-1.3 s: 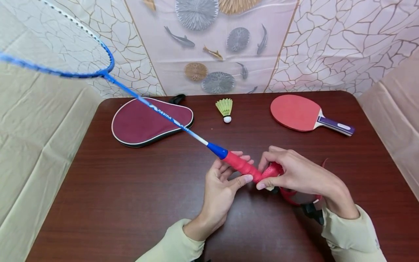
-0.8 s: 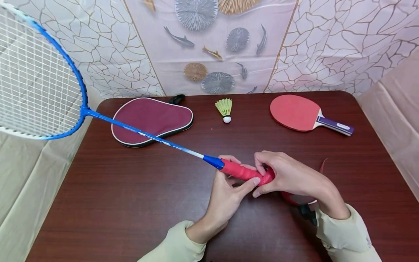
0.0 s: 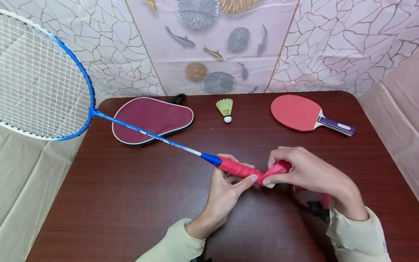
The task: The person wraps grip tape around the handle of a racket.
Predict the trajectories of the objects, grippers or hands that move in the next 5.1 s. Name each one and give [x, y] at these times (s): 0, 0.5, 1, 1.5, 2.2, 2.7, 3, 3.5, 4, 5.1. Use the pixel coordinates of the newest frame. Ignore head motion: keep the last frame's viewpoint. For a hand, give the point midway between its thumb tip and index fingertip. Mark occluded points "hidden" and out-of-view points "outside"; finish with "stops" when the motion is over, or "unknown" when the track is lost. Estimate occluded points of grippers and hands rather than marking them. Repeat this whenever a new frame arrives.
blue and white badminton racket: [138, 130] [138, 127] [133, 131] [136, 132] [142, 115] [143, 127] stops
red grip tape: [278, 169] [275, 166] [271, 171] [271, 171] [275, 170] [272, 175] [273, 174] [281, 171] [281, 167] [275, 171]
right hand: [272, 178] [267, 174] [262, 177] [263, 179] [266, 179] [266, 183] [267, 182] [274, 179] [273, 175] [269, 176]

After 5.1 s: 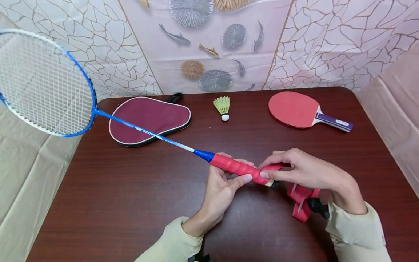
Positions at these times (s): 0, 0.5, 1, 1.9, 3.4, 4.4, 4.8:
blue and white badminton racket: [136, 127] [140, 124] [137, 130] [128, 135] [130, 127] [133, 128] [136, 125]
right hand: [266, 175] [265, 181] [267, 181] [266, 182] [270, 176] [266, 186] [266, 184]

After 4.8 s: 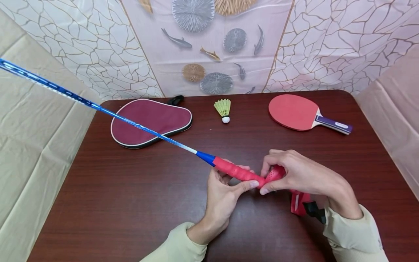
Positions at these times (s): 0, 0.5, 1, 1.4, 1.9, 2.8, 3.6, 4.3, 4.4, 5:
blue and white badminton racket: [139, 127] [129, 126] [135, 132] [128, 136] [126, 137] [116, 149] [130, 111] [131, 126] [131, 126] [129, 129]
right hand: [266, 185] [264, 182] [264, 182] [268, 180] [268, 174] [266, 179] [269, 182] [267, 185] [268, 185] [272, 179]

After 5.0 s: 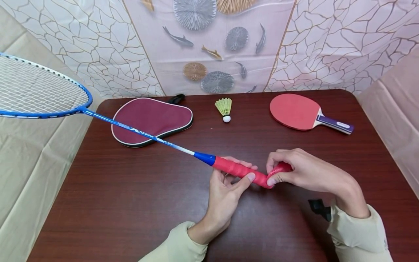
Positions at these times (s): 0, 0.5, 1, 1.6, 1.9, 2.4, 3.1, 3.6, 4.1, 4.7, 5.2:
blue and white badminton racket: [130, 128] [123, 132] [134, 128] [131, 131] [134, 129] [131, 134] [133, 133] [135, 129] [139, 129] stops
red grip tape: [279, 169] [276, 171] [277, 172] [276, 172] [276, 173] [275, 176] stops
right hand: [273, 179] [266, 180] [268, 181] [267, 185] stops

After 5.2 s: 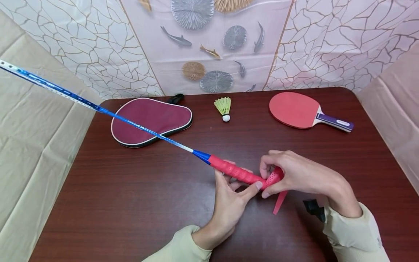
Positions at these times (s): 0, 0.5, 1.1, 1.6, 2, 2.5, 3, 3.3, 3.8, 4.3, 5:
blue and white badminton racket: [136, 126] [133, 127] [128, 126] [127, 124] [124, 123] [131, 124] [133, 118] [132, 122] [120, 122] [132, 103] [120, 107]
red grip tape: [275, 176] [278, 173] [275, 174] [277, 174] [281, 172] [280, 175] [276, 174] [277, 173] [276, 172] [272, 177] [279, 168]

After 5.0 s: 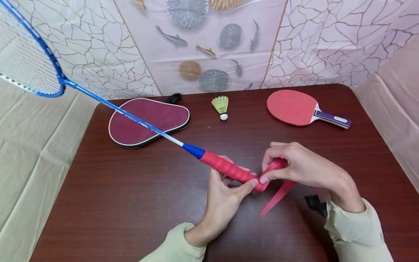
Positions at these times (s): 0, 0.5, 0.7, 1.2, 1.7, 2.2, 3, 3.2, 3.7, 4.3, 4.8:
blue and white badminton racket: [115, 108] [117, 108] [113, 112] [120, 121] [130, 99] [107, 86] [124, 116] [125, 117] [136, 118] [144, 120] [118, 142]
red grip tape: [276, 166] [272, 166] [272, 170] [275, 173] [276, 177] [276, 176] [277, 177] [281, 174] [279, 171] [277, 179] [277, 184]
left hand: [249, 171] [249, 172] [251, 173] [254, 174] [250, 168] [248, 169] [252, 172] [250, 171] [251, 171] [257, 176] [258, 178]
right hand: [268, 178] [262, 178] [262, 182] [266, 186] [267, 189] [266, 190] [270, 191] [277, 187] [272, 185] [270, 194] [271, 191]

